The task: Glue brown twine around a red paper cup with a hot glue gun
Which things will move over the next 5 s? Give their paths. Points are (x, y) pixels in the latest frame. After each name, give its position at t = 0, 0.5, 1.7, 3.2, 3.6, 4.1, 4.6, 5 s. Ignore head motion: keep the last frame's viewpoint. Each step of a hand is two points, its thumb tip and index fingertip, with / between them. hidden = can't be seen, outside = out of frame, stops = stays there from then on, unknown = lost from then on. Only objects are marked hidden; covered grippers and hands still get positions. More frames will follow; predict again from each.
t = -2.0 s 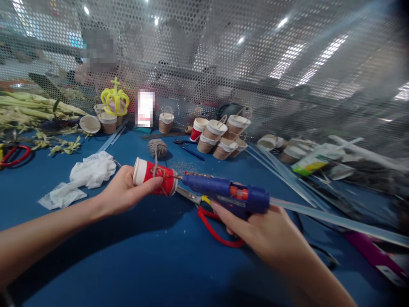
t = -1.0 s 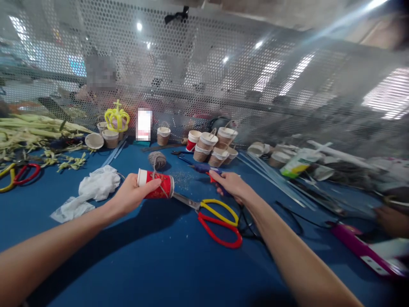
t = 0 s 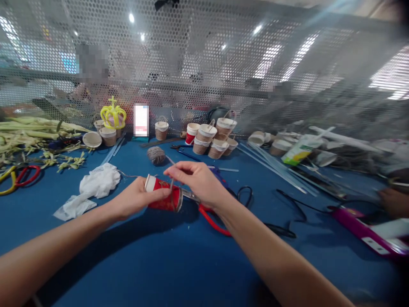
red paper cup: (164, 194) (164, 198) (164, 197) (161, 194) (156, 181) (157, 177) (160, 197) (154, 196)
brown twine strand: (173, 177) (185, 179) (182, 181) (170, 174) (177, 176) (175, 175) (167, 172) (167, 172)
left hand: (171, 192)/(163, 201) (170, 196)/(167, 198) (172, 202)/(174, 202) (168, 191)/(165, 192) (162, 175)/(162, 175) (164, 178)/(166, 178) (167, 197)/(163, 201) (163, 193)/(147, 201)
right hand: (167, 169)/(165, 176) (182, 158)/(176, 165) (177, 165)/(175, 174) (167, 175)/(167, 185) (175, 173)/(182, 189) (174, 185)/(177, 182) (220, 167)/(222, 176) (244, 180)/(250, 179)

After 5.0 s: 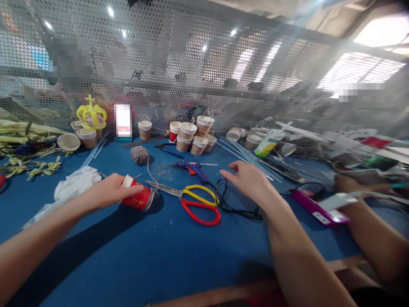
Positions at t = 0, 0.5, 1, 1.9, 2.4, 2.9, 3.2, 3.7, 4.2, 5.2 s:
red paper cup: (137, 194) (127, 195) (127, 195) (127, 195) (127, 195) (127, 195) (136, 194) (157, 191) (162, 209) (153, 202)
brown twine strand: (150, 173) (150, 173) (150, 173) (150, 173) (150, 173) (150, 173) (150, 173) (166, 179) (152, 180) (145, 165)
black power cord: (225, 200) (228, 193) (234, 188) (304, 180) (252, 180) (225, 180) stops
left hand: (144, 191)/(129, 201) (172, 179)/(166, 174) (228, 189)/(231, 192) (225, 163)/(223, 165) (215, 217)/(213, 198) (129, 177)/(114, 184) (140, 181)/(142, 187) (157, 191)/(159, 188) (164, 198)/(165, 206) (156, 186)/(159, 200)
right hand: (220, 172)/(226, 171) (221, 171)/(215, 171) (259, 175)/(251, 167) (381, 223)/(359, 225) (241, 148)/(240, 147) (160, 198)/(157, 201) (158, 196)/(149, 200) (173, 177)/(165, 183) (161, 174)/(148, 177) (192, 165)/(198, 172)

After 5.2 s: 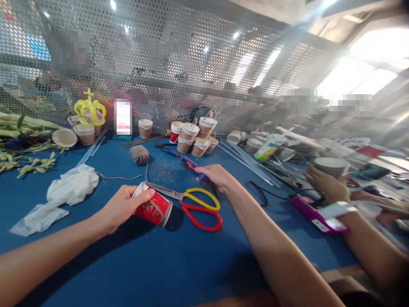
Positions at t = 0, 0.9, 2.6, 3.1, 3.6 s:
red paper cup: (153, 206) (143, 186) (141, 183) stops
blue hot glue gun: (194, 169) (196, 171) hidden (196, 194) (194, 196)
left hand: (158, 189)/(159, 203) (146, 173)/(148, 184) (143, 169)/(146, 181) (142, 171)/(146, 180) (142, 172)/(146, 181)
right hand: (193, 167)/(199, 174) (191, 185)/(188, 187) unknown

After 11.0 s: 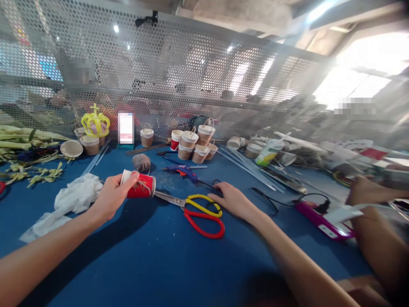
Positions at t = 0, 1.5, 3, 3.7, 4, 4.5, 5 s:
red paper cup: (139, 185) (147, 193) (148, 200) (148, 198) (148, 196) stops
brown twine strand: (148, 172) (148, 172) (169, 179) (168, 178) (168, 177) (166, 177) (167, 181)
black power cord: (216, 188) (238, 192) stops
left hand: (141, 173)/(141, 183) (149, 183)/(151, 193) (153, 190)/(154, 193) (153, 192)/(155, 192) (152, 192)/(156, 189) (151, 193)/(153, 193) (150, 187)/(151, 187)
right hand: (209, 192)/(213, 189) (186, 185)/(181, 192) (176, 163)/(174, 161) (174, 166)/(173, 165) (173, 168)/(172, 167) (171, 172)/(170, 170) (169, 175)/(168, 172)

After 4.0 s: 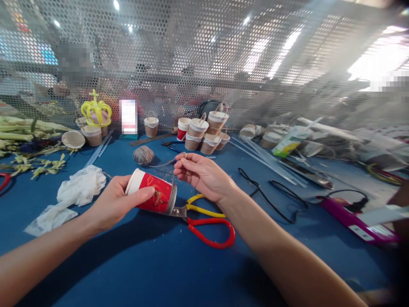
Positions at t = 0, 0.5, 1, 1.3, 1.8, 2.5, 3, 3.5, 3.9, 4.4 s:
red paper cup: (151, 193) (151, 190) (149, 192) (148, 191) (146, 186) (144, 179) (145, 180) (143, 181) (146, 181) (152, 194)
brown twine strand: (174, 171) (172, 170) (174, 174) (172, 173) (170, 179) (165, 172) (166, 173) (163, 174) (168, 176) (166, 180)
left hand: (156, 188)/(161, 184) (155, 190)/(157, 189) (154, 184)/(155, 183) (150, 176)/(152, 178) (142, 167)/(151, 168) (149, 169)/(150, 167) (150, 173)/(153, 170) (145, 167)/(150, 169) (150, 176)/(155, 175) (159, 194)/(160, 193)
right hand: (180, 160)/(179, 159) (178, 165)/(176, 162) (175, 168)/(174, 165) (174, 169)/(173, 167) (161, 180)/(166, 184) (166, 178)/(166, 180) (168, 180)/(167, 185) (165, 180)/(165, 185) (165, 181)/(171, 186) (173, 178)/(163, 181)

